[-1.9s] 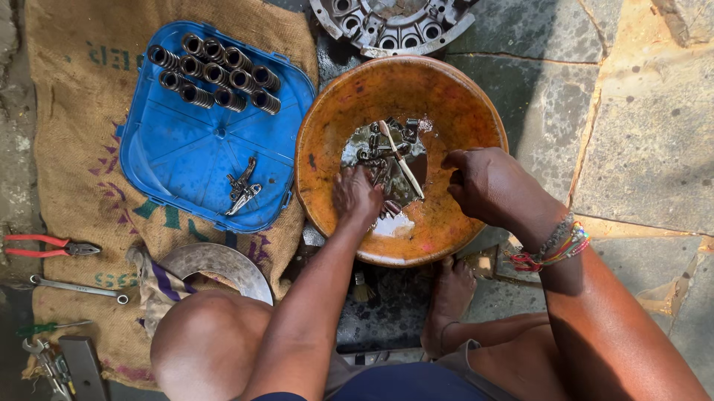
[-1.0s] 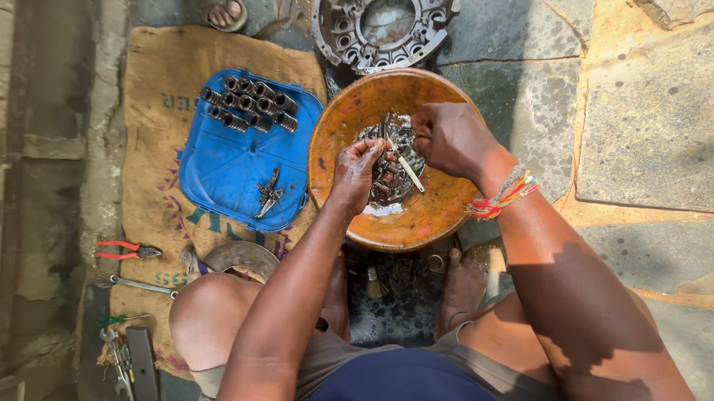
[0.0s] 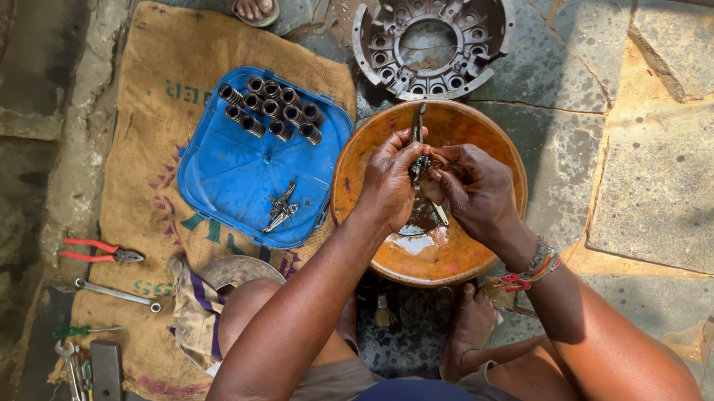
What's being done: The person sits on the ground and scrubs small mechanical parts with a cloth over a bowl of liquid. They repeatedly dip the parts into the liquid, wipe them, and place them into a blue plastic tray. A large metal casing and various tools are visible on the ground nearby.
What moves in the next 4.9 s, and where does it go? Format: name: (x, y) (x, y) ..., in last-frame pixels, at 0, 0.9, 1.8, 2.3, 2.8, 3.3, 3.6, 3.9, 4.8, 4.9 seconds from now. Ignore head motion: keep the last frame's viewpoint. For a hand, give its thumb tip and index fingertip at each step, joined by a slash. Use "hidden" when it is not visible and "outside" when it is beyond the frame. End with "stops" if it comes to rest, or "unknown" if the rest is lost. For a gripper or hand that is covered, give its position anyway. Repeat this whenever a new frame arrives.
metal release lever: (417, 145) (449, 161) (432, 175) (416, 165) (414, 137) (395, 146) (433, 162) (468, 175) (459, 170) (460, 172)
small brown cloth: (440, 167) (462, 187) (478, 182) (428, 228) (414, 249) (432, 252) stops
small dark abrasive strip: hidden hidden hidden hidden hidden hidden (480, 173) (500, 179) (541, 167) (533, 175)
left hand: (419, 143)/(422, 131) (437, 159)/(446, 150) (424, 153)/(432, 150) (408, 147)/(400, 136) (400, 147)/(381, 147) (397, 162)/(388, 142) (433, 177)/(441, 147) (452, 184)/(469, 161) (445, 175)/(460, 160) (447, 174)/(462, 161)
right hand: (438, 173)/(436, 158) (469, 151)/(469, 153) (509, 142)/(501, 132) (452, 206)/(449, 200) (436, 228)/(440, 227) (421, 210)/(420, 201) (489, 179)/(482, 161) (513, 185)/(516, 166) (546, 165)/(554, 163) (541, 169)/(547, 166)

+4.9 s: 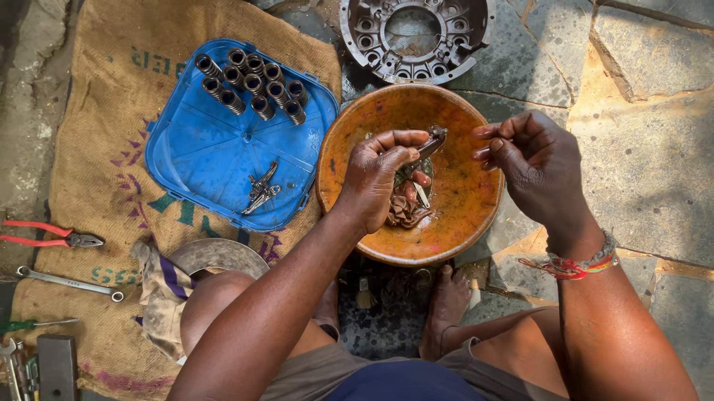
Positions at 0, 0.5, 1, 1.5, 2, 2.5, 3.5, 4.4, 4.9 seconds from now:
metal release lever: (424, 149) (417, 159) (413, 155) (414, 161) (416, 161) (415, 167) stops
small dark abrasive strip: (488, 149) (454, 159) hidden hidden hidden hidden hidden hidden hidden
left hand: (413, 151)/(425, 140) (402, 148)/(411, 130) (398, 149)/(407, 127) (399, 152)/(408, 138) (398, 157)/(407, 141) (398, 160)/(409, 142) (394, 156)/(404, 143) (392, 157)/(402, 145) (393, 160)/(402, 148)
right hand: (494, 143)/(499, 140) (441, 157)/(444, 149) (419, 173)/(415, 161) (420, 177)/(415, 165) (434, 171)/(422, 162) (435, 170)/(425, 159) (425, 179)/(412, 170) (431, 167)/(421, 157) (427, 173)/(421, 166)

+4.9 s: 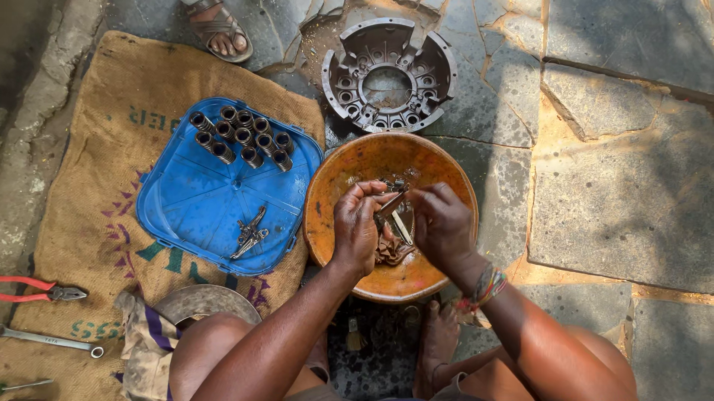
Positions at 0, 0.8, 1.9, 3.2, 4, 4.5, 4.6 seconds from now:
metal release lever: (390, 206) (390, 209) (397, 207) (409, 209) (414, 201) (406, 203) (407, 202)
small dark abrasive strip: hidden hidden hidden (435, 187) (432, 196) (425, 211) (425, 212)
left hand: (375, 200)/(383, 190) (374, 199)/(381, 189) (383, 203)/(400, 194) (401, 202)/(411, 193) (409, 207)/(414, 194) (426, 219)/(415, 213) (429, 225)/(415, 219)
right hand: (406, 208)/(400, 203) (410, 211)/(406, 203) (409, 207)/(408, 197) (442, 191)/(439, 184) (437, 189)/(431, 179) (429, 199)/(424, 192) (429, 200)/(425, 193)

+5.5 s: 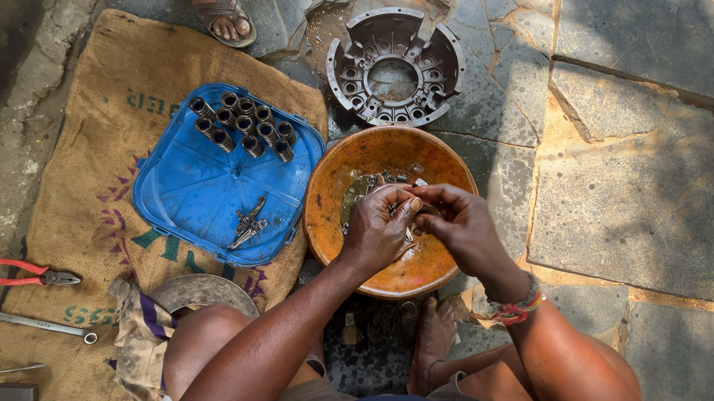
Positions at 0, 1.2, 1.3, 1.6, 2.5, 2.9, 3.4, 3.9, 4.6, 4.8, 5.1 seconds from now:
small dark abrasive strip: (423, 207) (419, 174) (420, 175) (420, 175) (416, 173) (419, 170) (418, 176) (413, 175) (419, 167) (412, 181) hidden
left hand: (416, 205)/(415, 206) (408, 197)/(413, 179) (409, 199)/(414, 182) (413, 204)/(418, 189) (412, 200)/(419, 186) (406, 197)/(410, 181) (404, 195)/(408, 180) (401, 192)/(406, 178) (406, 195)/(412, 175) (398, 194)/(405, 178) (394, 198)/(405, 185)
right hand: (421, 215)/(415, 194) (420, 184)/(413, 165) (423, 178)/(414, 165) (426, 169)/(414, 167) (419, 174)/(408, 174) (427, 171)/(428, 167) (425, 178)/(425, 176) (412, 187)/(415, 190) (423, 173)/(426, 178) (421, 177)/(422, 184) (418, 185)/(420, 191)

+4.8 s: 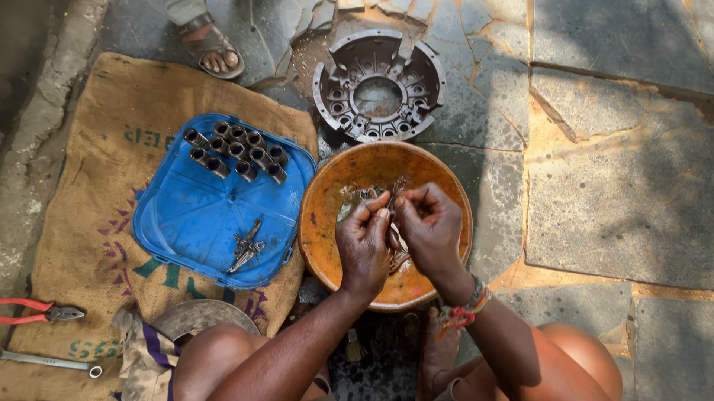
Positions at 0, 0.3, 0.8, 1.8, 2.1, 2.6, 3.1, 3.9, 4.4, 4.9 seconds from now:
metal release lever: (392, 207) (390, 213) (386, 207) (385, 208) (386, 209) (385, 208) (382, 212) (382, 209) (377, 209) (387, 203)
left hand: (385, 211)/(391, 195) (382, 215)/(391, 201) (376, 210)/(385, 196) (372, 214)/(382, 198) (373, 214)/(384, 199) (368, 213)/(381, 197) (369, 214)/(381, 199) (367, 213)/(379, 197) (360, 210)/(371, 195) (371, 206)/(387, 191)
right hand: (404, 193)/(406, 199) (403, 200)/(405, 206) (392, 207)/(400, 218) (388, 212)/(393, 217) (390, 208)/(393, 213) (389, 212)/(393, 221) (393, 204)/(393, 209) (388, 216)/(391, 220) (387, 209)/(394, 212) (406, 194)/(410, 191)

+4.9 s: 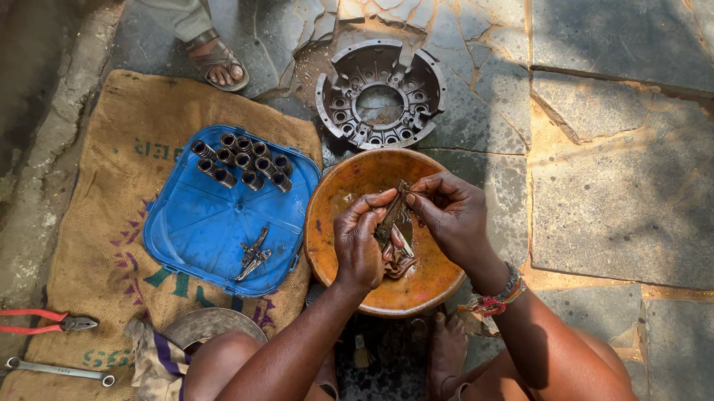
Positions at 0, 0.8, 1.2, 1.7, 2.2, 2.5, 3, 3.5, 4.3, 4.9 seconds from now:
metal release lever: (394, 208) (389, 216) (388, 212) (392, 215) (390, 218) (389, 223) (400, 227) (400, 220) (391, 213) (387, 221)
small dark abrasive strip: (406, 192) hidden hidden hidden (403, 204) (413, 199) (428, 190) (410, 203) hidden hidden
left hand: (378, 212)/(393, 197) (376, 211)/(392, 201) (375, 210)/(391, 198) (378, 216)/(394, 205) (378, 218)/(394, 209) (379, 218)/(396, 206) (389, 222)/(404, 210) (390, 220)/(401, 210) (379, 211)/(393, 203) (375, 216)/(390, 207)
right hand: (412, 200)/(416, 196) (399, 218)/(403, 216) (398, 206)/(402, 205) (401, 213)/(405, 209) (401, 220)/(406, 216) (395, 227)/(398, 220) (431, 190)/(432, 190) (412, 205)/(417, 209) (398, 227)/(403, 230) (405, 214)/(408, 210)

